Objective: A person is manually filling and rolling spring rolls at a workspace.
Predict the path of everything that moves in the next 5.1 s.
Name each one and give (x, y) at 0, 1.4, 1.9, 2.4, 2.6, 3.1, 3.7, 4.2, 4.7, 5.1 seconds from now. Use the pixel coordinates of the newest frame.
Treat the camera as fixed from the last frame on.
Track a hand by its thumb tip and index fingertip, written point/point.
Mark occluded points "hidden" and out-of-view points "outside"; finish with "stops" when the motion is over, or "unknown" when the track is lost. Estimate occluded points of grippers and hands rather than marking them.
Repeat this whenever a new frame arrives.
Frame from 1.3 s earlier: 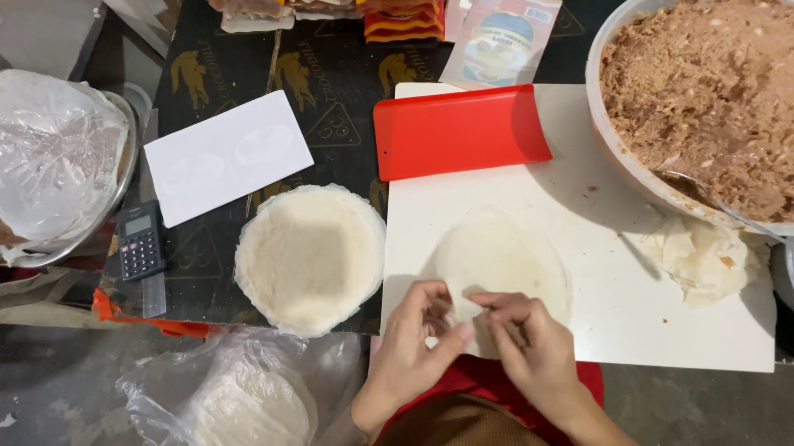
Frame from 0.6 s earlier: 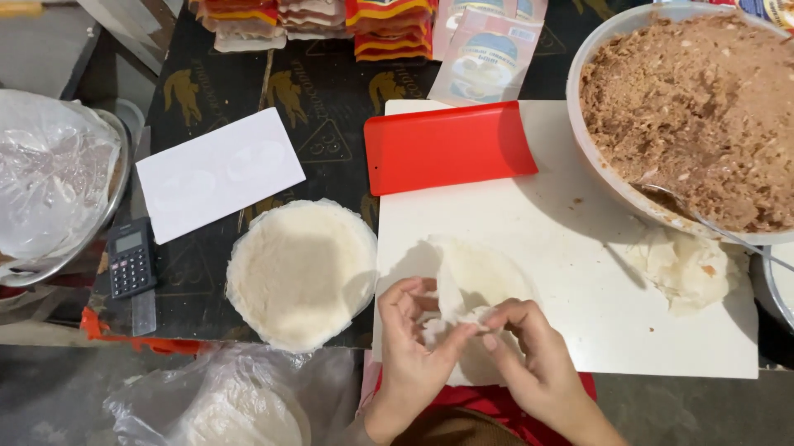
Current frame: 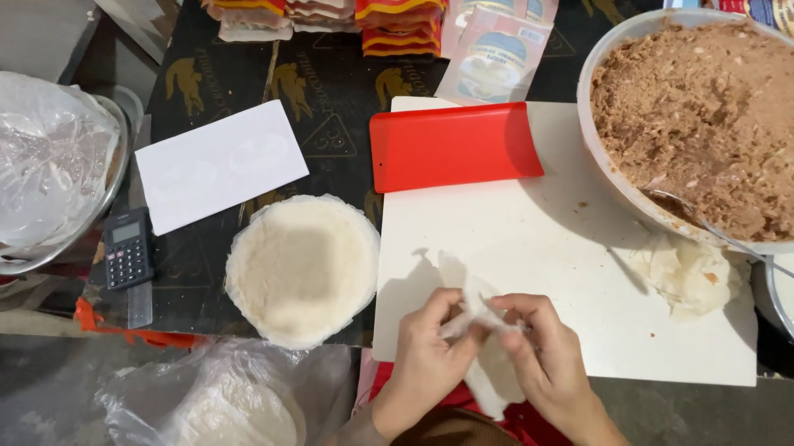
metal fork: (712, 230) (712, 230) (712, 230) (712, 230) (712, 230) (712, 230) outside (697, 186) (565, 356) (566, 364)
spring roll wrapper: (490, 347) (495, 282) (496, 320) (494, 332) (490, 325) stops
spring roll wrapper: (462, 291) (305, 268) stops
left hand: (491, 326)/(473, 304) (490, 336)/(477, 313) (494, 347)/(506, 354) (501, 355)/(504, 360) (489, 364)/(487, 369) (491, 362)/(494, 368) (491, 351)/(493, 359) (491, 351)/(491, 361) (489, 345)/(492, 353) (469, 350)/(466, 334)

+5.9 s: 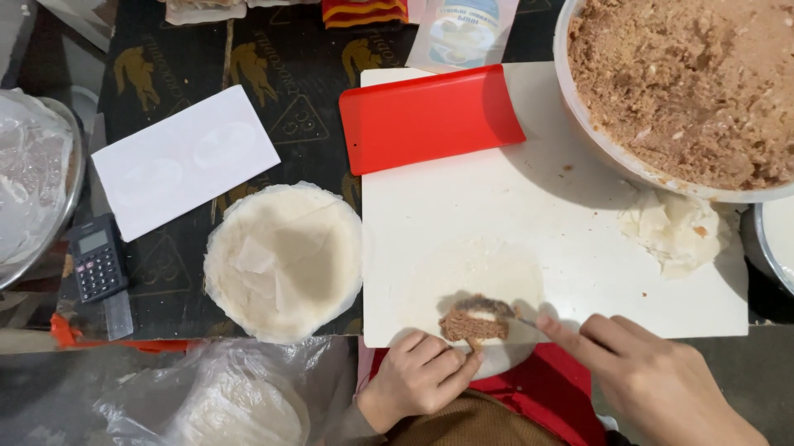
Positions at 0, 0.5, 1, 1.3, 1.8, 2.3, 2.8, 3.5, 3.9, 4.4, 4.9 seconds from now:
metal fork: (536, 323) (739, 186) (731, 190) stops
spring roll wrapper: (478, 307) (479, 299) (482, 293) (479, 298) (484, 294) (477, 291) (476, 287) (474, 276) (481, 258) (431, 203) (380, 159)
left hand: (474, 350)/(473, 359) (492, 310)/(469, 308) (474, 333)/(480, 308) (473, 336)/(461, 311) (462, 335)/(466, 332) (473, 332)/(475, 319) (479, 304)/(462, 299) (442, 294)/(454, 278) (469, 285)/(462, 243) (397, 211)/(403, 194) (344, 224)/(313, 180)
right hand: (611, 357)/(547, 316) (701, 244)/(694, 205) (481, 345)/(491, 297) (526, 322)/(498, 317) (486, 355)/(468, 326) (510, 359)/(497, 330) (505, 310)/(492, 295) (506, 304)/(500, 279) (479, 303)/(497, 240) (466, 211)/(458, 198) (432, 159)/(414, 120)

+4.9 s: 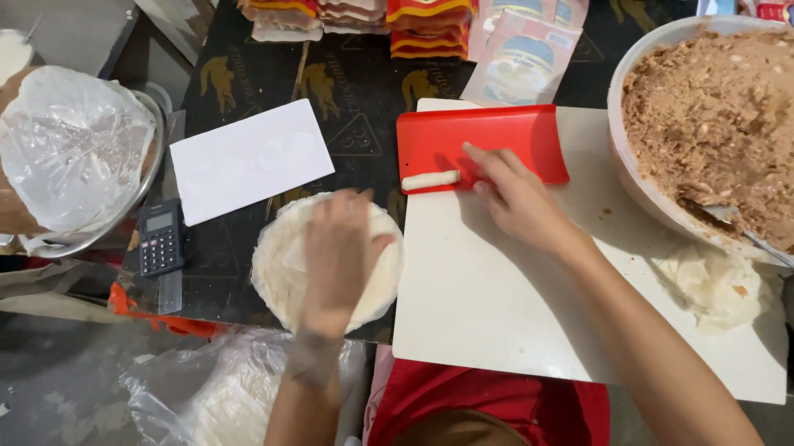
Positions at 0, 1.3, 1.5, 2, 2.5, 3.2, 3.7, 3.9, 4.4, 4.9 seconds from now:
metal fork: (753, 237) (753, 237) (753, 237) (753, 237) (753, 237) (753, 237) (772, 238) outside (763, 238) (574, 362)
spring roll wrapper: (325, 258) (526, 292) (523, 294) (502, 324) (495, 333) stops
left hand: (389, 236)/(367, 192) (520, 378)/(520, 337) (513, 350)/(527, 333) (504, 361)/(512, 360) (498, 360)/(503, 366) (509, 367)/(512, 370) (498, 359)/(510, 360) (499, 355)/(506, 360) (497, 351)/(500, 363) (492, 338)/(498, 347)
right hand: (480, 187)/(468, 149) outside/(776, 381) outside/(775, 392) (626, 354)/(645, 293) (496, 317)/(472, 254) (554, 331)/(540, 299) outside outside outside/(774, 241) (634, 399)/(588, 354)

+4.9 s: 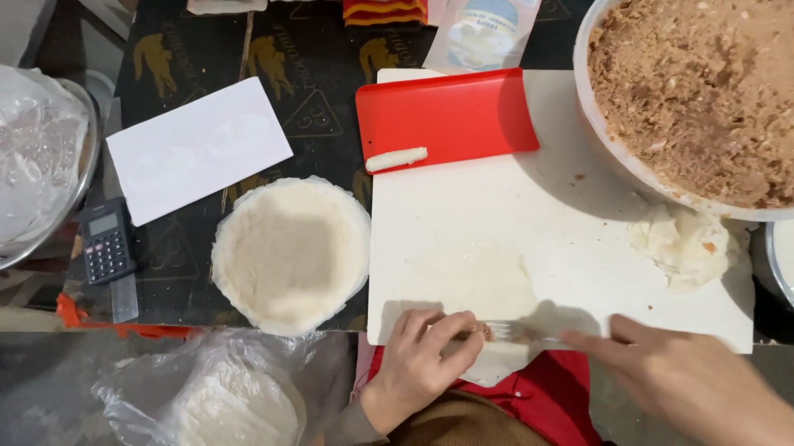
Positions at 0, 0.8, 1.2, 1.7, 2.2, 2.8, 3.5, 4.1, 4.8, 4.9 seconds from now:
metal fork: (552, 339) (542, 328) (531, 332) (508, 326) (696, 187) (714, 193) stops
spring roll wrapper: (469, 312) (469, 312) (469, 312) (470, 317) (477, 289) (473, 283) (483, 280) (473, 270) (474, 261) (470, 256)
left hand: (467, 323)/(473, 332) (463, 342)/(464, 348) (467, 352)/(466, 360) (464, 351)/(465, 358) (468, 281)/(459, 257) (468, 318)/(439, 312) (483, 326)/(484, 311) (473, 304)/(461, 301) (456, 267)/(451, 267) (442, 256)/(450, 250)
right hand: (612, 369)/(566, 328) (625, 357)/(555, 320) (623, 376)/(550, 325) (590, 362)/(519, 318) (725, 211)/(692, 189) (514, 314)/(481, 303) (543, 341)/(521, 304) (488, 310)/(480, 290) (498, 290)/(490, 265) (498, 280)/(490, 249)

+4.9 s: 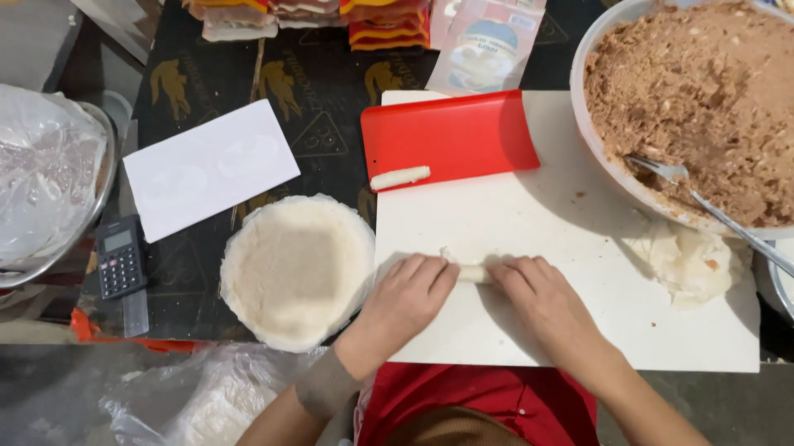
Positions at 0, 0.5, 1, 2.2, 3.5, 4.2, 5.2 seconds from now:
spring roll wrapper: (471, 271) (474, 241) (440, 176) (401, 167) stops
stack of round wrappers: (298, 273) (298, 273) (298, 273) (298, 273) (503, 303) (492, 289) (298, 253)
left hand: (444, 271)/(452, 266) (444, 241)/(455, 234) (391, 199)/(382, 173) (458, 301)/(447, 284) (443, 314)/(449, 285) (479, 360)/(441, 314) (429, 339)/(434, 272)
right hand: (501, 294)/(492, 264) (510, 245)/(494, 234) (470, 183)/(475, 181) (524, 303)/(485, 284) (501, 354)/(493, 317) (465, 330)/(455, 328) (493, 281)/(480, 243)

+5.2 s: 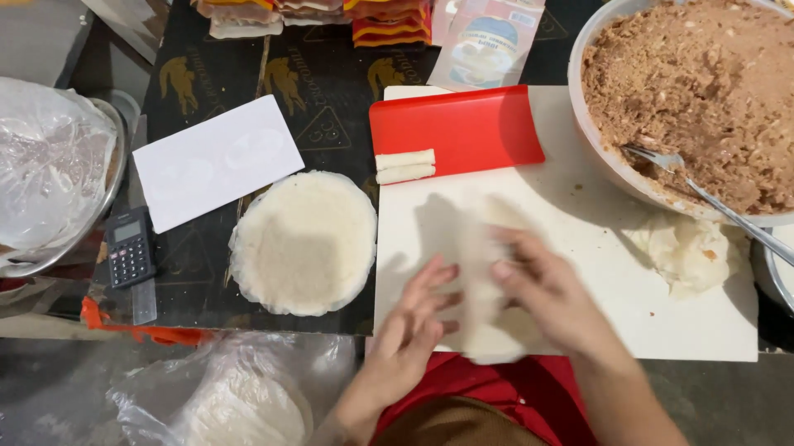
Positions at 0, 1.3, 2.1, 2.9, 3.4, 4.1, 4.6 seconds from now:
thin round wrapper: (494, 282) (447, 306) (563, 261) (554, 293) (489, 293) (484, 310) (479, 313)
folded thin wrapper: hidden (429, 294) (322, 272) (333, 272) stops
left hand: (434, 322)/(438, 260) (411, 304)/(410, 295) (333, 260)/(265, 224) (523, 357)/(518, 303) (457, 368)/(442, 299) (478, 345)/(491, 351) (481, 347)/(474, 358)
right hand: (496, 269)/(484, 232) (475, 296)/(470, 299) (579, 266)/(567, 258) (780, 323)/outside unknown

